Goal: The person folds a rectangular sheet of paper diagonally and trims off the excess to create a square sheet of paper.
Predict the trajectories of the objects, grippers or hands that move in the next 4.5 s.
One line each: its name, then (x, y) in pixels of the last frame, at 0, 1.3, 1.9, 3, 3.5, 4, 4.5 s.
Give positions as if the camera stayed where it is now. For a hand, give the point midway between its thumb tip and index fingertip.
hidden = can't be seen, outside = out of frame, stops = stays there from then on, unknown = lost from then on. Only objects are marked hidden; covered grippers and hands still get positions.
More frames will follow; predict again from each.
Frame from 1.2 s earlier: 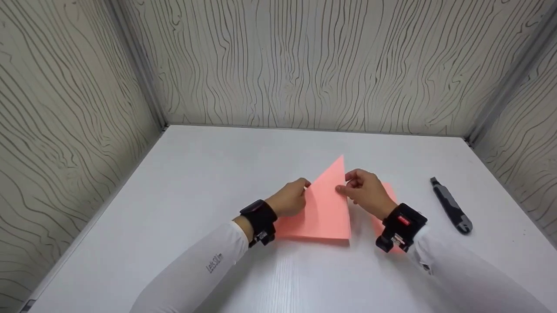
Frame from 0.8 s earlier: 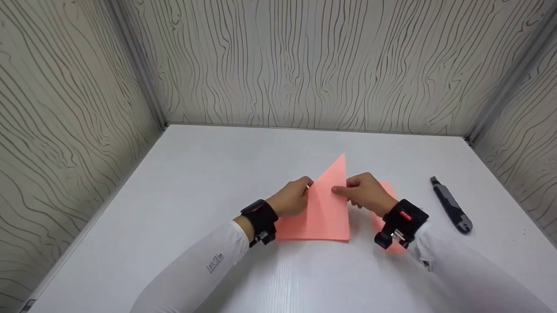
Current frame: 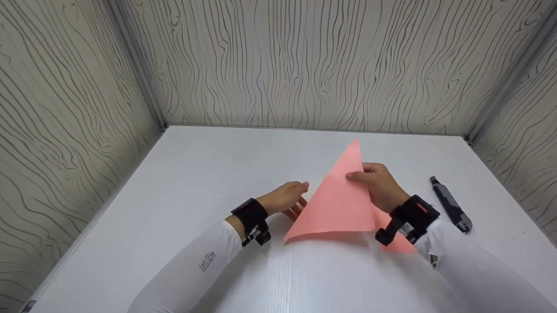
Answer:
large pink paper sheet: (339, 200) (323, 212) (319, 215) stops
left hand: (315, 196) (303, 213) (294, 224) (315, 225) (309, 232) (292, 246) (287, 249)
right hand: (350, 184) (360, 214) (353, 212) (333, 219) (339, 212) (341, 203) (345, 198)

